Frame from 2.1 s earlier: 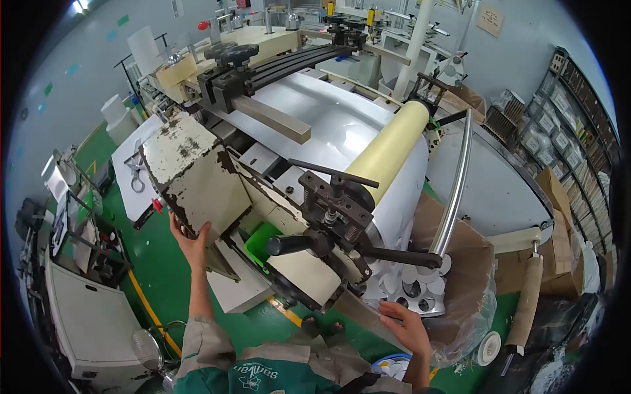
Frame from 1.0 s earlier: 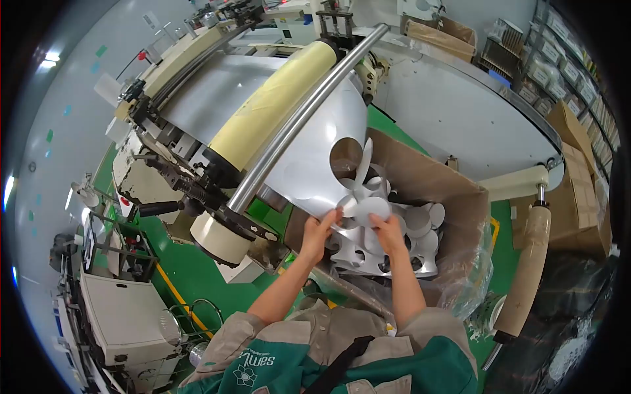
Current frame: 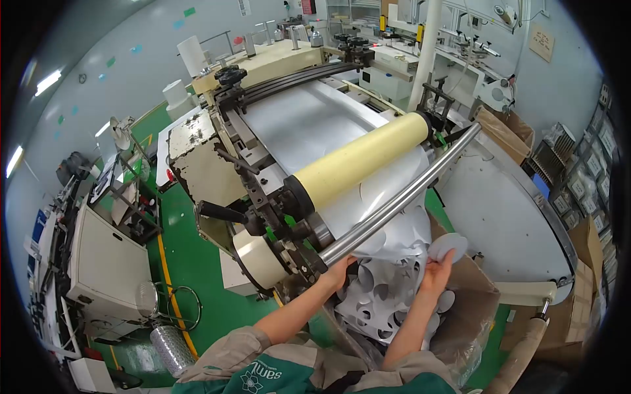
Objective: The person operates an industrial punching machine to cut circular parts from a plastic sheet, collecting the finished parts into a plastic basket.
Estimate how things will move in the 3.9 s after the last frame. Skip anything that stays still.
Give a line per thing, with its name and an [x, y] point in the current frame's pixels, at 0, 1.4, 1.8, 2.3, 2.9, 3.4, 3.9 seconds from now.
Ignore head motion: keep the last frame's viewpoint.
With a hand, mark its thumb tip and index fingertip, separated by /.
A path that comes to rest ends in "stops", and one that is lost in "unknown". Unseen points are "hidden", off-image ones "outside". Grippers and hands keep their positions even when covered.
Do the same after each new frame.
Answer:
stack of white plastic discs: [448, 247] [393, 235] [426, 246] [375, 232] [423, 252] [371, 243] [405, 243]
punched white plastic sheet: [389, 229] [402, 213] [403, 214] [400, 207] [391, 217] [404, 210] [401, 207]
left hand: [352, 242]/[353, 236] [348, 231]/[354, 226] [342, 232]/[349, 226] [346, 241]/[349, 235] [333, 223]/[336, 223] [352, 239]/[362, 237] [344, 225]/[349, 219]
right hand: [453, 251]/[447, 244] [396, 240]/[396, 230] [427, 251]/[432, 244] [370, 235]/[373, 220] [427, 255]/[428, 246] [376, 247]/[378, 236] [407, 247]/[405, 238]

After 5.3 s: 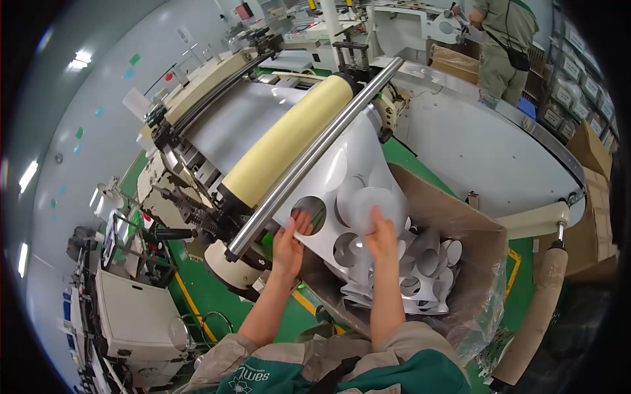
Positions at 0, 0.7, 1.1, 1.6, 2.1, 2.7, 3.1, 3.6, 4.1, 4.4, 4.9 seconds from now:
stack of white plastic discs: [373, 211] [324, 223] [386, 220] [333, 219] [368, 221] [382, 223] [321, 220] [395, 224] [323, 221] [393, 216] [321, 217]
left hand: [290, 219]/[298, 212] [302, 229]/[311, 223] [279, 215]/[290, 209] [297, 225]/[305, 220] [288, 218]/[296, 211] [281, 218]/[291, 211] [299, 229]/[306, 222] [276, 216]/[282, 208] [296, 229]/[306, 223] [273, 212]/[283, 204] [300, 230]/[307, 220]
right hand: [377, 211]/[374, 204] [326, 225]/[328, 212] [387, 224]/[386, 214] [336, 221]/[335, 211] [370, 226]/[369, 216] [382, 225]/[380, 218] [324, 221]/[329, 208] [400, 223]/[398, 214] [325, 220]/[327, 208] [401, 215]/[395, 206] [322, 217]/[330, 205]

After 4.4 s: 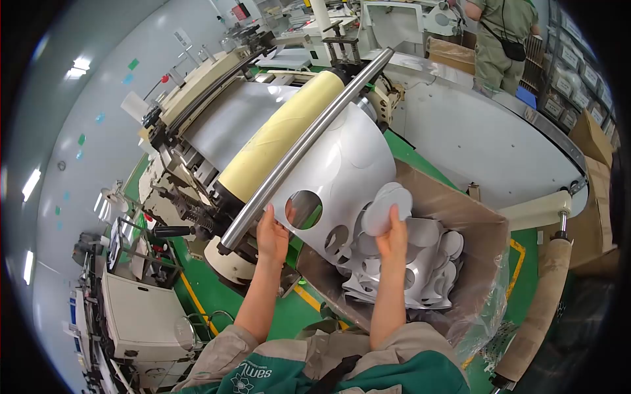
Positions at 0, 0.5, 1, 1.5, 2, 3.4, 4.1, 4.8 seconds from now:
stack of white plastic discs: [387, 208] [315, 210] [399, 205] [318, 210] [365, 207] [366, 211] [326, 209] [322, 215]
punched white plastic sheet: [337, 172] [341, 164] [339, 171] [342, 165] [332, 172] [335, 169] [334, 160] [340, 164]
left hand: [267, 207]/[278, 199] [294, 224]/[301, 214] [266, 207]/[275, 198] [291, 220]/[301, 212] [273, 211]/[283, 203] [282, 213]/[291, 207] [297, 222]/[305, 214] [301, 228]/[310, 222]
right hand: [396, 206]/[390, 198] [315, 210]/[324, 199] [406, 205]/[402, 196] [316, 208]/[322, 201] [370, 207]/[367, 203] [369, 212]/[367, 204] [331, 206]/[330, 200] [322, 212]/[325, 204]

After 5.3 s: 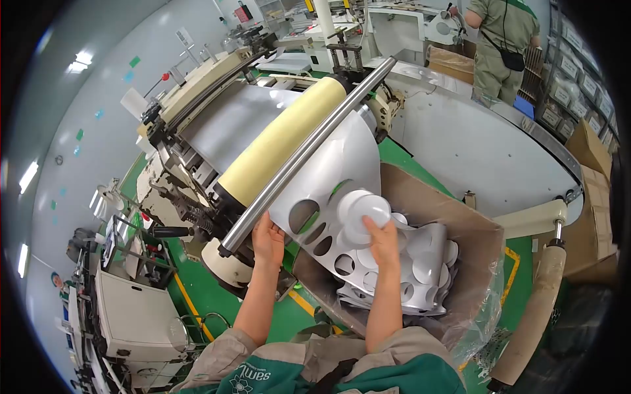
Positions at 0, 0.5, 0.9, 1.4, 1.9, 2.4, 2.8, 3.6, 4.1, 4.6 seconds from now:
stack of white plastic discs: [365, 216] [311, 217] [384, 211] [315, 213] [345, 208] [349, 213] [343, 213] [330, 218] [318, 219] [345, 215]
left hand: [264, 211]/[270, 204] [289, 227]/[296, 220] [265, 213]/[273, 206] [285, 219]/[296, 210] [271, 212]/[281, 205] [280, 219]/[288, 212] [283, 215]/[292, 208] [271, 212]/[281, 205] [291, 224]/[301, 217] [301, 221]/[309, 214]
right hand: [366, 219]/[364, 208] [312, 216]/[315, 204] [391, 209]/[390, 198] [313, 211]/[322, 205] [348, 209]/[348, 199] [351, 212]/[348, 205] [343, 214]/[342, 206] [335, 221]/[333, 211] [319, 217]/[327, 208] [344, 216]/[344, 206]

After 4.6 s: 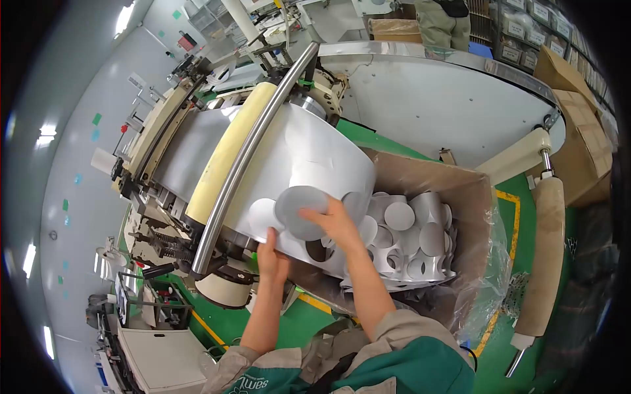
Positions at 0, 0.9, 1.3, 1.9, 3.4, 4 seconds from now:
stack of white plastic discs: [305, 211] [376, 210] [379, 218] [386, 225] [392, 172] [371, 157]
punched white plastic sheet: [296, 167] [291, 181] [291, 181] [291, 181] [316, 182] [312, 173]
left hand: [269, 228]/[276, 219] [187, 308]/[180, 304] [171, 265]/[163, 262] [165, 262]/[161, 264] [317, 196]/[321, 192] [324, 189]/[331, 185]
right hand: [303, 212]/[302, 201] [382, 210]/[378, 203] [383, 219]/[382, 212] [392, 224]/[392, 218] [393, 170]/[392, 167] [352, 169]/[367, 165]

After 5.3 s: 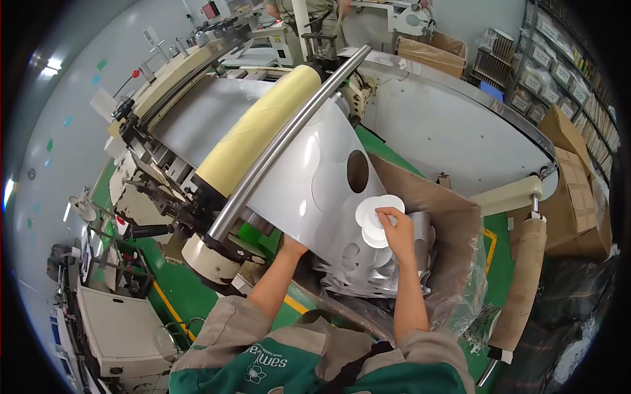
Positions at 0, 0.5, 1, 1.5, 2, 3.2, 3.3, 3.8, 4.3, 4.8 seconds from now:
stack of white plastic discs: [380, 218] [342, 216] [310, 207] [380, 193] [362, 150] [401, 212] [401, 215] [345, 167] [318, 161] [382, 216]
punched white plastic sheet: [315, 182] [308, 178] [314, 164] [316, 160] [313, 165] [304, 167] [304, 169] [308, 181] [304, 198] [323, 193]
left hand: [292, 206]/[312, 197] [281, 219]/[286, 213] [287, 222]/[292, 216] [305, 208]/[312, 198] [315, 171]/[320, 165] [316, 194]/[328, 185] [318, 197]/[327, 189] [276, 183]/[292, 166] [280, 182]/[298, 167] [319, 213]/[332, 208]
right hand: [382, 214]/[380, 212] [345, 218]/[344, 210] [314, 208]/[312, 195] [386, 196]/[382, 189] [369, 150]/[366, 144] [407, 213]/[401, 207] [409, 216]/[403, 210] [353, 168]/[347, 160] [321, 154]/[314, 153] [388, 216]/[383, 210]

